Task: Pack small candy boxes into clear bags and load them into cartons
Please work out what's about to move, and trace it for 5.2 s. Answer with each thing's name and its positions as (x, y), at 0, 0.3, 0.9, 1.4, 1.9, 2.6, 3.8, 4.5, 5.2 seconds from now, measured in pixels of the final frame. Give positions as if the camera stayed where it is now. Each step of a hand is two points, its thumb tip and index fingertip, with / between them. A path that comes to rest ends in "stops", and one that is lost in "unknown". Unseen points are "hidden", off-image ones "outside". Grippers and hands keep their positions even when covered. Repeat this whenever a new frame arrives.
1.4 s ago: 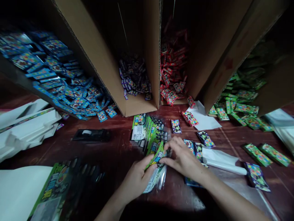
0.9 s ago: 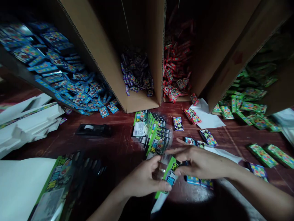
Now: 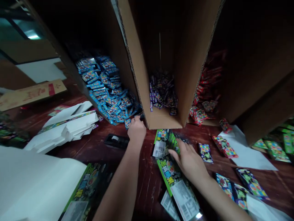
clear bag with green printed card: (178, 187) (178, 176) (178, 176) (178, 176) (178, 176) (178, 176) (183, 179) outside outside
blue candy box: hidden hidden (144, 119) outside outside outside outside outside outside
purple candy box: hidden hidden (168, 113) outside outside outside outside outside outside
left hand: (142, 122)/(140, 118) (144, 117)/(141, 113) (141, 123)/(142, 119) outside outside outside (185, 196)/(193, 170) outside outside
right hand: (170, 151)/(174, 142) (164, 116)/(166, 105) (170, 120)/(168, 117) outside outside outside outside outside outside

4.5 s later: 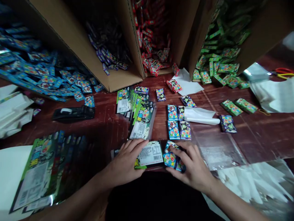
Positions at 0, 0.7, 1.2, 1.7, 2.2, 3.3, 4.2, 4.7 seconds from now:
clear bag with green printed card: (140, 154) (146, 160) (153, 161) (153, 153) (151, 152) (138, 134) (135, 132) (135, 132)
blue candy box: (170, 155) (170, 163) (177, 164) (176, 156) hidden hidden hidden hidden
purple candy box: (181, 161) (180, 164) (185, 163) (185, 158) (179, 157) (157, 134) (154, 129) (154, 129)
red candy box: hidden hidden hidden hidden hidden hidden (182, 148) (180, 162)
green candy box: (232, 108) (232, 108) (232, 108) (232, 108) (232, 108) (232, 108) (196, 153) (190, 163)
left hand: (141, 163)/(149, 142) (143, 170)/(157, 149) (149, 174)/(161, 147) (151, 166)/(161, 137) (147, 162)/(161, 137) (137, 144)/(145, 123) (178, 154)/(188, 131) (179, 173)/(183, 145)
right hand: (171, 168)/(171, 149) (189, 180)/(183, 158) (196, 185)/(191, 152) (196, 178)/(192, 146) (192, 174)/(185, 145) (183, 130)/(183, 112) (199, 153)/(201, 145) (191, 176)/(188, 146)

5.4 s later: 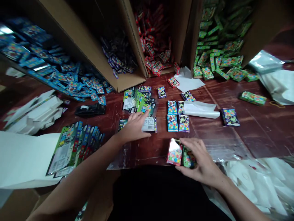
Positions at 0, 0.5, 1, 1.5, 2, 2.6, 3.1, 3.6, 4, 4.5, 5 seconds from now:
clear bag with green printed card: (137, 125) (136, 146) (138, 150) (141, 151) (141, 152) (140, 151) (144, 141) (138, 129) (142, 126) (139, 128) (140, 132)
red candy box: (175, 152) (164, 156) (162, 156) (168, 152) (161, 152) hidden hidden hidden hidden hidden hidden
green candy box: (188, 157) (178, 160) (174, 156) (181, 156) (171, 155) (167, 152) (167, 136) (147, 114) (147, 108) (147, 107) (144, 115)
left hand: (152, 137)/(150, 113) (149, 159)/(152, 135) (154, 166)/(159, 142) (153, 162)/(157, 138) (153, 163)/(159, 142) (150, 163)/(158, 141) (155, 147)/(155, 126) (146, 127)/(137, 111) (140, 117)/(142, 112) (137, 114)/(140, 113) (138, 124)/(140, 119)
right hand: (180, 165)/(181, 141) (170, 168)/(166, 147) (170, 166)/(162, 144) (172, 165)/(169, 144) (166, 177)/(166, 140) (174, 162)/(165, 142) (174, 146)/(167, 128) (157, 124)/(141, 106) (148, 106)/(142, 102) (148, 104)/(142, 100) (143, 113)/(139, 112)

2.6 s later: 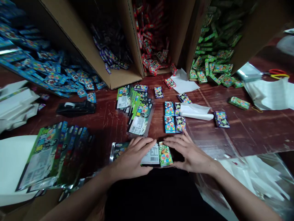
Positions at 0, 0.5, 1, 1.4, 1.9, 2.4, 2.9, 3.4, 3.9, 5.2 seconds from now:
clear bag with green printed card: (138, 153) (142, 143) (137, 130) (140, 127) (138, 130) (138, 133) (130, 140) (130, 138) (131, 141) (146, 129)
green candy box: (165, 154) (166, 137) (146, 114) (145, 107) (146, 106) (142, 114) hidden hidden hidden hidden
curled white paper sheet: (196, 112) (196, 112) (196, 112) (196, 112) (196, 112) (196, 112) (196, 112) (196, 112) (196, 112) (171, 131)
left hand: (148, 166)/(157, 142) (154, 149)/(154, 127) (144, 128)/(135, 111) (138, 117)/(139, 112) (135, 114)/(137, 113) (136, 125)/(138, 120) (123, 125)/(126, 122) (123, 122)/(127, 120) (128, 119)/(129, 123) (169, 107)/(166, 94)
right hand: (173, 164)/(165, 144) (174, 147)/(167, 129) (157, 125)/(140, 105) (148, 106)/(141, 101) (148, 104)/(141, 100) (142, 113)/(138, 112) (140, 124)/(141, 121) (138, 124)/(135, 120) (137, 119)/(140, 122) (178, 111)/(175, 106)

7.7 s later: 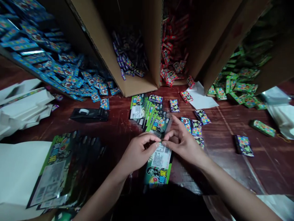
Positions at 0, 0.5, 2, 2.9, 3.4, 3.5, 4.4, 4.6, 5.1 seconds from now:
clear bag with green printed card: (159, 165) (157, 164) (164, 175) (165, 176) (165, 175) (165, 174) (158, 180) (128, 170) (59, 167)
stack of filled candy bags: (64, 171) (64, 171) (64, 171) (64, 171) (64, 171) (64, 171) (64, 171) (64, 171) (70, 180)
left hand: (158, 144)/(161, 143) (157, 145)/(154, 141) (151, 149)/(152, 147) (160, 159)/(159, 155) (161, 154)/(163, 150) (161, 153)/(162, 149) (153, 162)/(152, 146) (90, 201)/(65, 188) outside/(64, 198)
right hand: (165, 143)/(173, 116) (164, 143)/(168, 120) (173, 153)/(184, 130) (181, 156)/(182, 131) (168, 153)/(167, 154) (168, 151)/(166, 153) (165, 158)/(157, 151) (140, 137)/(136, 130) (56, 146)/(58, 138)

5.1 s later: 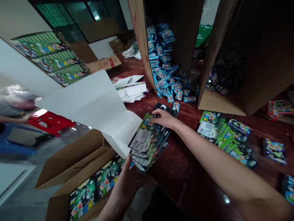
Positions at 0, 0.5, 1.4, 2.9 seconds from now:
clear bag with green printed card: (145, 134) (157, 154) (165, 143) (171, 142)
stack of filled candy bags: (149, 147) (166, 165) (175, 165) (173, 162)
left hand: (132, 156)/(141, 155) (143, 166)/(156, 170) (147, 161)/(160, 170) (160, 180)/(159, 144)
right hand: (150, 121)/(151, 116) (168, 138)/(165, 128) (167, 161)/(160, 141) unknown

